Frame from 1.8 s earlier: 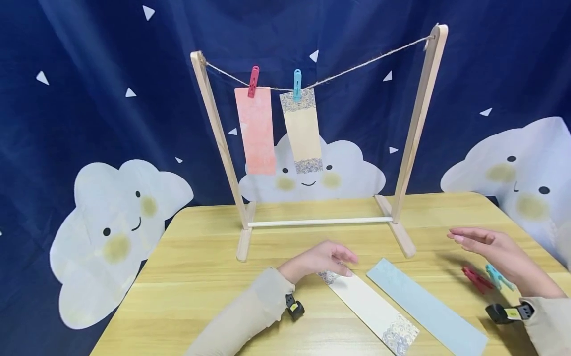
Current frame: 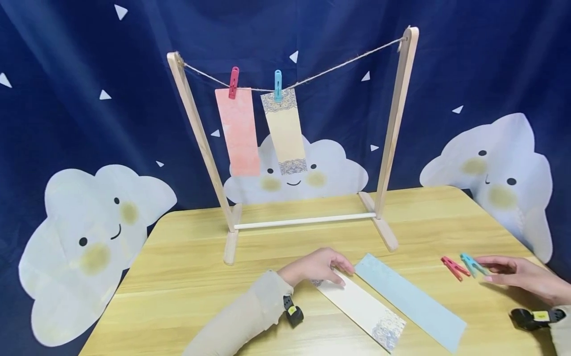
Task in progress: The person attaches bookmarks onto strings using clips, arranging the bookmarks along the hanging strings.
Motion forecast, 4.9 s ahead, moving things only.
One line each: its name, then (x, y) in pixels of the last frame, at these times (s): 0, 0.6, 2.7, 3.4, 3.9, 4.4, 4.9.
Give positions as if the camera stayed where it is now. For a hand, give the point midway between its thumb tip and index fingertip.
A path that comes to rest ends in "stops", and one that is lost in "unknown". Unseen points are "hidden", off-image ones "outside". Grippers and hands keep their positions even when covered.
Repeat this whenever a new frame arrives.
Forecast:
white bookmark with patterned ends: (358, 305) (359, 305) (339, 281) (330, 222) (325, 198) (321, 178) (319, 168)
blue clothespin: (473, 265) (471, 265) hidden (402, 187) (386, 159) (367, 127) (356, 89)
left hand: (349, 281) (349, 282) (331, 268) (314, 220) (310, 200) (306, 184) (304, 174)

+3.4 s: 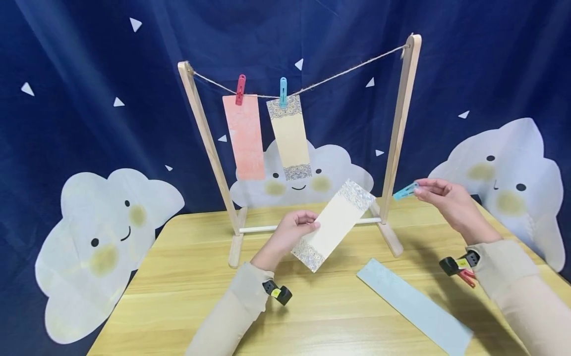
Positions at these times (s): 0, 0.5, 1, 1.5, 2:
white bookmark with patterned ends: (334, 225) (329, 202) (325, 182) (323, 172) (319, 163)
blue clothespin: (407, 191) (390, 163) (370, 132) (359, 95) (344, 71)
left hand: (319, 224) (314, 204) (311, 188) (309, 178) (306, 170)
right hand: (414, 188) (397, 158) (377, 127) (368, 90) (354, 65)

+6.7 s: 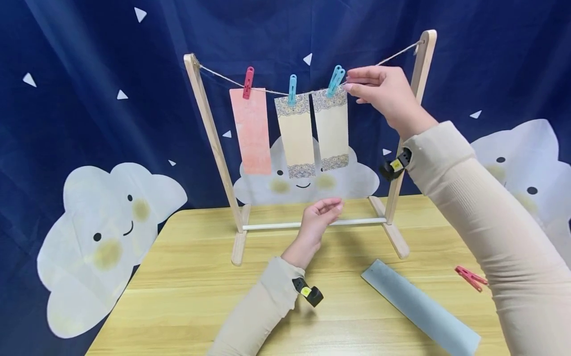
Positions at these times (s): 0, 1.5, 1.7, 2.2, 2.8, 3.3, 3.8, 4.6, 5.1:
light blue bookmark: (420, 309) (420, 309) (420, 309) (420, 309) (420, 309) (425, 311) (420, 309) (404, 291) (399, 284)
red clothespin: (470, 278) (470, 278) (470, 278) (470, 278) (470, 278) (471, 278) (469, 273) (475, 267) (471, 251)

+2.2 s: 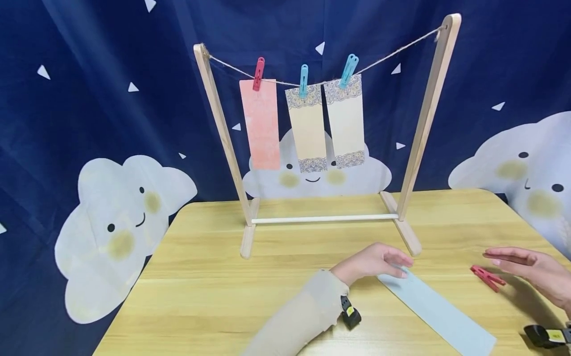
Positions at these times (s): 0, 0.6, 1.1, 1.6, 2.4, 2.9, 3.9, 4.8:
light blue bookmark: (434, 311) (434, 311) (438, 311) (432, 308) (416, 289) (411, 283) (382, 205) (373, 176)
red clothespin: (487, 278) (487, 278) (488, 278) (486, 273) (492, 267) (490, 251) (463, 209) (420, 152)
left hand: (410, 272) (416, 274) (421, 281) (414, 286) (388, 271) (384, 265) (352, 215) (348, 193)
right hand: (489, 261) (498, 274) (496, 284) (496, 283) (508, 274) (501, 250) (471, 206) (428, 143)

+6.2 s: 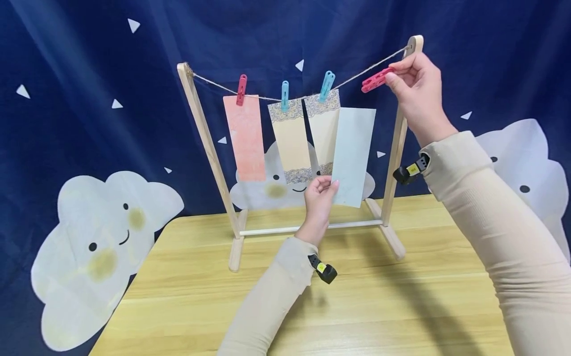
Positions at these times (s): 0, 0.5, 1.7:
red clothespin: (377, 80) (371, 68) (361, 72)
right hand: (388, 68) (379, 56) (364, 61)

